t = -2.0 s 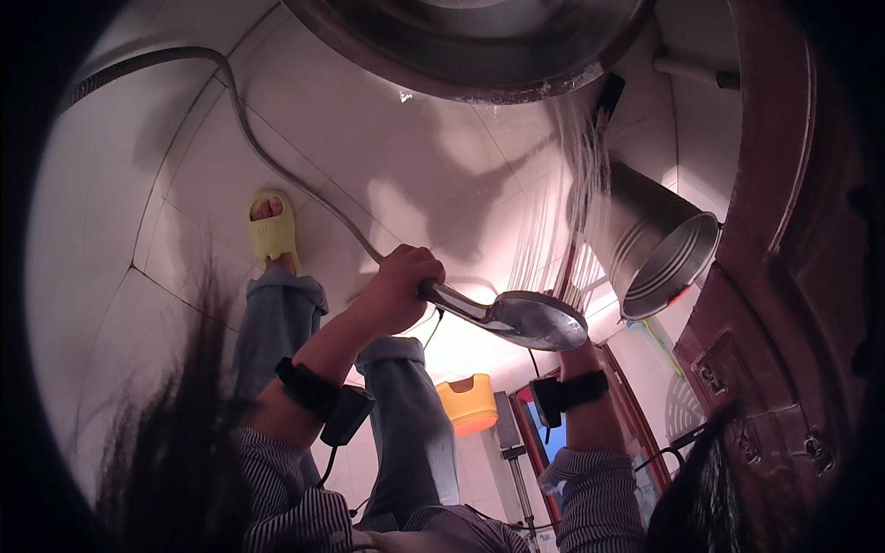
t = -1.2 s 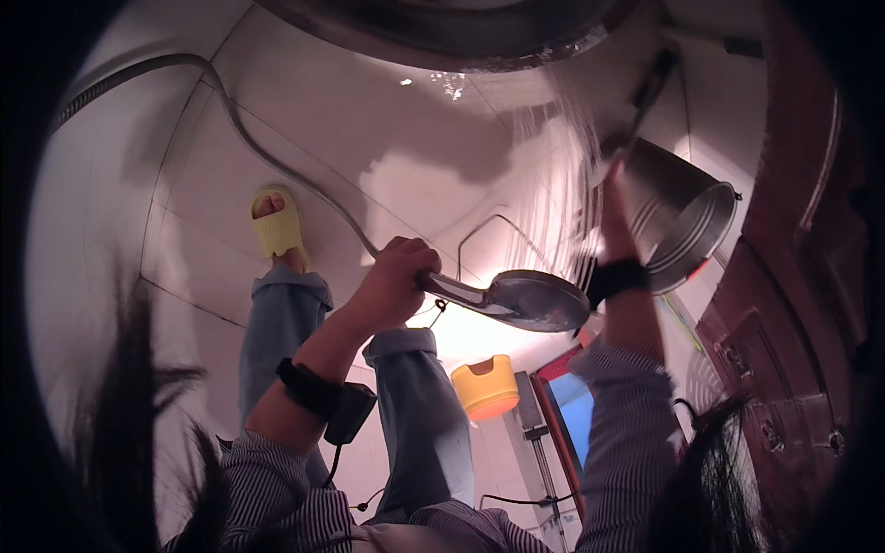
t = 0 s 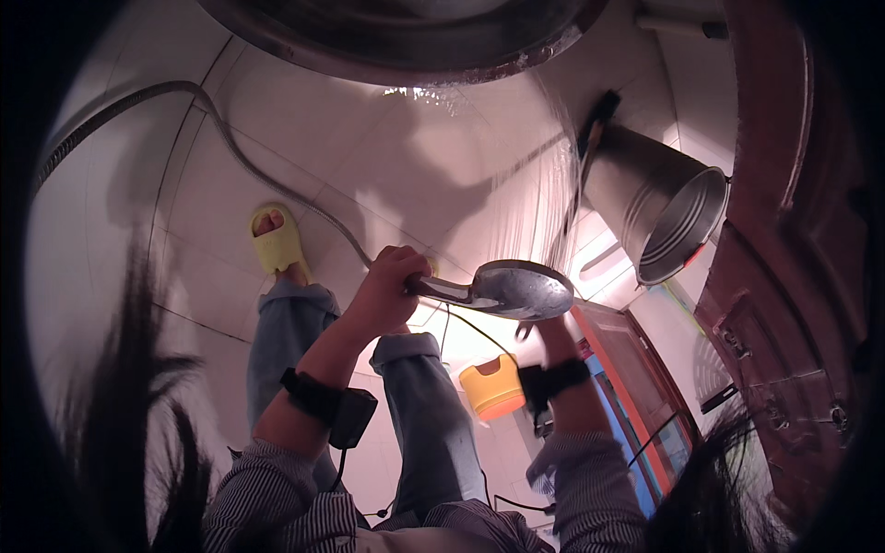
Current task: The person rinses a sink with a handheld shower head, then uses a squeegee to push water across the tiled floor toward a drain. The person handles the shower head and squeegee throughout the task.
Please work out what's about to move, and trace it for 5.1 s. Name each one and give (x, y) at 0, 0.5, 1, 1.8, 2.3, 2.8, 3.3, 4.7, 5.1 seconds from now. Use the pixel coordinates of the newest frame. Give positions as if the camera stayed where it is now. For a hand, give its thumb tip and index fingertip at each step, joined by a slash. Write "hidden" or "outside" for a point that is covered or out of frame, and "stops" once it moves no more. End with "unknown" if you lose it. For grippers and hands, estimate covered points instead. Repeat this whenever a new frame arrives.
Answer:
chrome handheld shower head: (501, 290) (498, 293) (497, 291) (468, 254) (390, 311) (334, 336) (353, 353) (435, 321) (402, 400)
long-handled green squeegee brush: (570, 214) (565, 219) (558, 207) (576, 140) (498, 264) (361, 362) (374, 374) (485, 323) (374, 385)
left hand: (412, 290)/(421, 277) (413, 290)/(423, 279) (410, 292)/(419, 280) (381, 293)/(388, 273) (303, 328)/(309, 317) (263, 338)/(267, 334) (299, 368)/(314, 363) (414, 324)/(431, 318) (426, 380)/(434, 386)
right hand: (526, 297)/(550, 275) (530, 283)/(534, 279) (521, 284)/(527, 276) (541, 195)/(578, 156) (445, 326)/(485, 295) (327, 438)/(349, 419) (322, 423)/(349, 402) (420, 354)/(449, 341) (319, 408)/(344, 398)

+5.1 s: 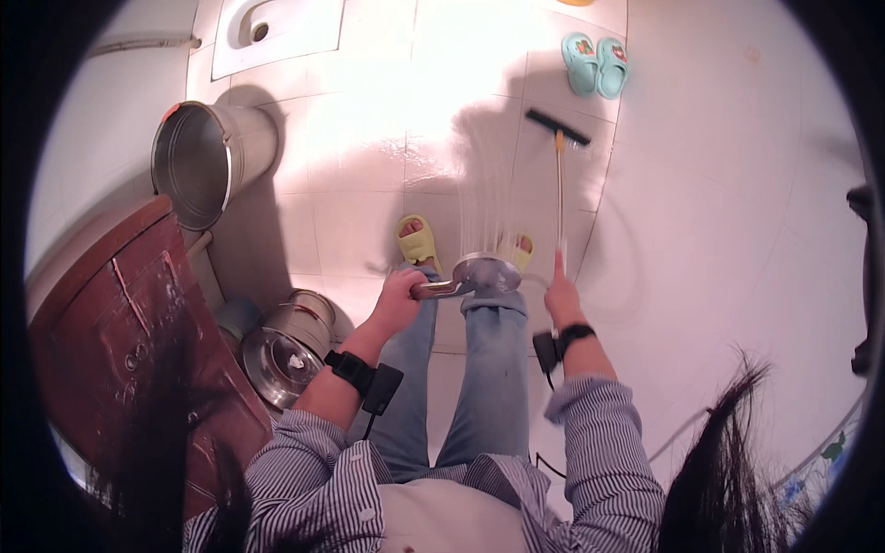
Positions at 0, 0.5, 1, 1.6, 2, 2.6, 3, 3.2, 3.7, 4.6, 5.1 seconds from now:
chrome handheld shower head: (473, 278) (525, 283) (442, 182) (443, 112) (490, 132) (578, 151) (621, 163) (638, 149) (613, 155) (552, 149) (532, 152)
long-handled green squeegee brush: (560, 210) (595, 230) (639, 151) (636, 181) (610, 213) (638, 108) (638, 105) (621, 194) (611, 157) (602, 164) (590, 143)
teal slipper: (579, 64) (579, 64) (579, 64) (574, 137) (566, 209) stops
teal slipper: (610, 66) (610, 66) (610, 66) (606, 156) (594, 193) stops
left hand: (413, 301)/(420, 287) (468, 296)/(476, 289) (431, 264)/(429, 246) (411, 190)/(414, 172) (441, 184)/(442, 164) (528, 171)/(537, 156) (568, 174)/(580, 156) (589, 168)/(597, 148) (556, 169)/(566, 153) (501, 185)/(503, 172) (480, 200)/(482, 181)
right hand: (559, 294)/(563, 257) (589, 303)/(593, 273) (635, 218)/(638, 181) (646, 219)/(636, 213) (593, 271)/(610, 252) (635, 152)/(641, 143) (641, 156)/(625, 174) (620, 230)/(609, 257) (626, 209)/(621, 235) (627, 213)/(634, 226) (622, 196)/(633, 214)

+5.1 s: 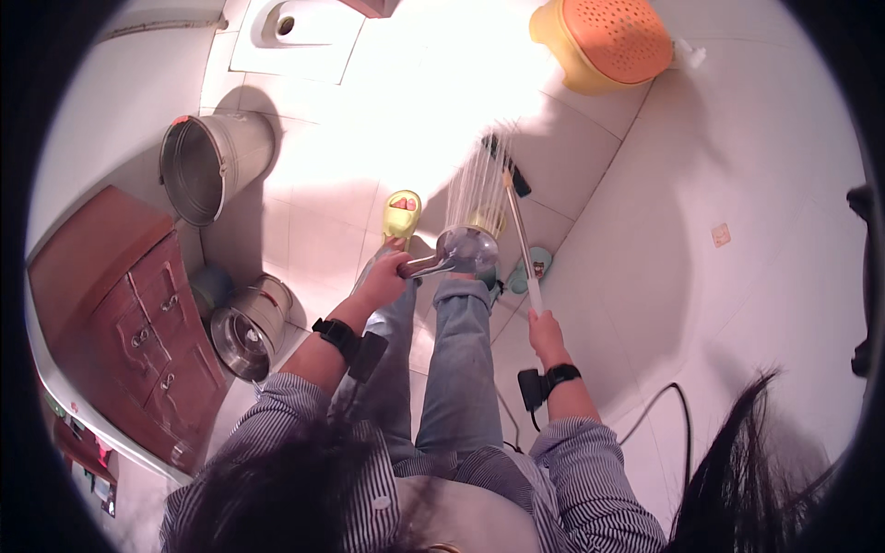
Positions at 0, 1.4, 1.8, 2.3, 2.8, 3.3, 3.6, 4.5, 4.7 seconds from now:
chrome handheld shower head: (456, 253) (426, 228) (431, 211) (415, 218) (405, 213) (438, 154) (498, 96) (549, 123) (558, 133)
long-handled green squeegee brush: (524, 245) (581, 37) (651, 88) (660, 163) (544, 266) (571, 155) (591, 192) (618, 184) (648, 151)
yellow and orange plastic stool: (603, 41) (603, 41) (614, 75) (604, 145) (604, 145) (604, 145) (622, 183) (602, 217) (602, 217)
left hand: (401, 283)/(406, 270) (383, 277)/(386, 257) (386, 269)/(388, 247) (362, 267)/(362, 250) (352, 264)/(347, 246) (384, 218)/(393, 190) (431, 158)/(438, 133) (485, 139)/(498, 121) (497, 154)/(509, 134)
right hand: (531, 301)/(539, 315) (579, 72)/(580, 109) (648, 139)/(638, 174) (646, 219)/(627, 251) (557, 308)/(565, 330) (556, 216)/(543, 218) (579, 234)/(566, 244) (591, 229)/(571, 250) (629, 191)/(613, 216)

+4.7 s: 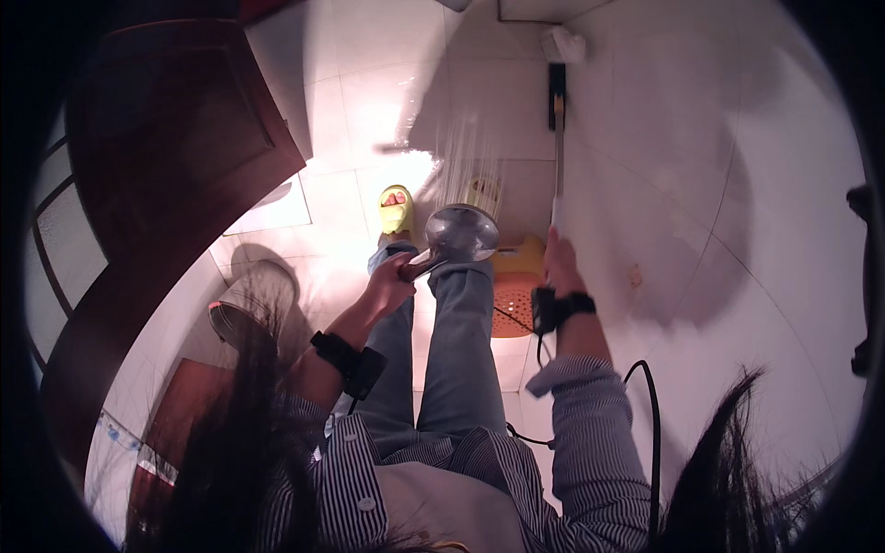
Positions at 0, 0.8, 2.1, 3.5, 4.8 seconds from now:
chrome handheld shower head: (454, 239) (472, 243) (504, 221) (469, 226) (443, 184)
long-handled green squeegee brush: (559, 180) (547, 165) (549, 153) (535, 114) (502, 137)
left hand: (411, 292)/(416, 266) (425, 286)/(429, 261) (440, 258)/(450, 235) (409, 264)/(414, 255) (410, 249)/(407, 212)
right hand: (549, 234)/(544, 261) (542, 210)/(539, 236) (540, 211)/(529, 245) (531, 156)/(525, 184) (514, 165)/(515, 201)

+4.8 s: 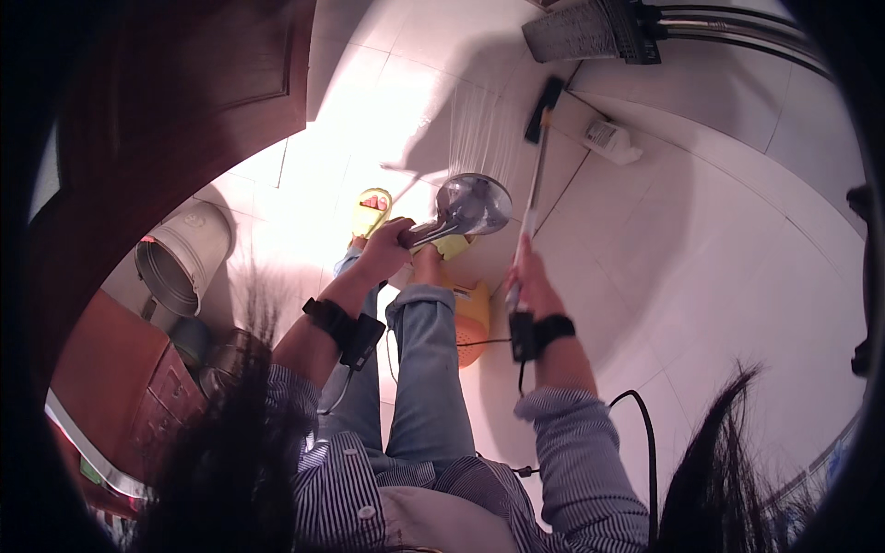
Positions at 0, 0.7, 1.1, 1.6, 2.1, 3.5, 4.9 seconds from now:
chrome handheld shower head: (463, 210) (432, 247) (428, 243) (426, 224) (440, 203) (456, 180) (442, 203)
long-handled green squeegee brush: (534, 194) (507, 172) (479, 196) (444, 182) (525, 171) (534, 97) (471, 122)
left hand: (409, 259)/(415, 222) (382, 278)/(386, 269) (380, 280)/(386, 271) (384, 272)/(390, 253) (394, 254)/(394, 242) (420, 243)/(421, 230) (406, 256)/(407, 255)
right hand: (534, 220)/(522, 250) (498, 223)/(494, 253) (483, 249)/(484, 273) (470, 247)/(480, 257) (527, 223)/(535, 223) (563, 144)/(575, 168) (506, 171)/(525, 197)

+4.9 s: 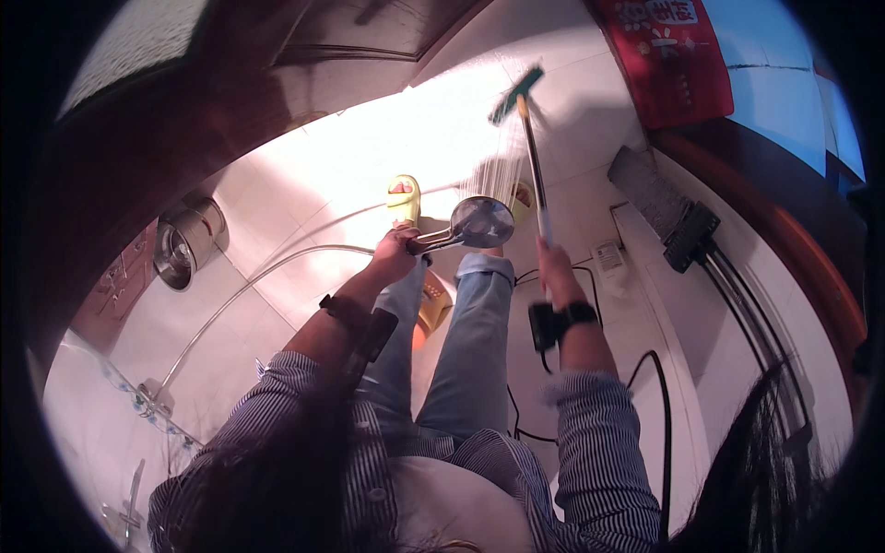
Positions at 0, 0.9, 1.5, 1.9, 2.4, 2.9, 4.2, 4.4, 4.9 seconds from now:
chrome handheld shower head: (472, 227) (372, 196) (348, 177) (351, 173) (428, 130) (467, 96) (443, 39) (453, 46) (514, 36)
long-handled green squeegee brush: (536, 180) (400, 197) (383, 178) (440, 157) (543, 98) (511, 17) (472, 4) outside (524, 1)
red wooden door with glass panes: (221, 76) (221, 76) hidden (798, 104) stops
left hand: (415, 249)/(417, 248) (348, 265)/(347, 255) (327, 236)/(333, 235) (315, 223)/(312, 218) (377, 181)/(378, 167) (410, 142)/(413, 128) (385, 84)/(383, 74) (395, 88)/(394, 80) (450, 67)/(451, 57)
right hand: (537, 236)/(537, 265) (407, 243)/(414, 255) (376, 209)/(377, 225) (445, 177)/(436, 196) (543, 139)/(544, 163) (536, 54)/(549, 73) (493, 24)/(510, 40) (500, 26)/(515, 46) (557, 36)/(571, 64)

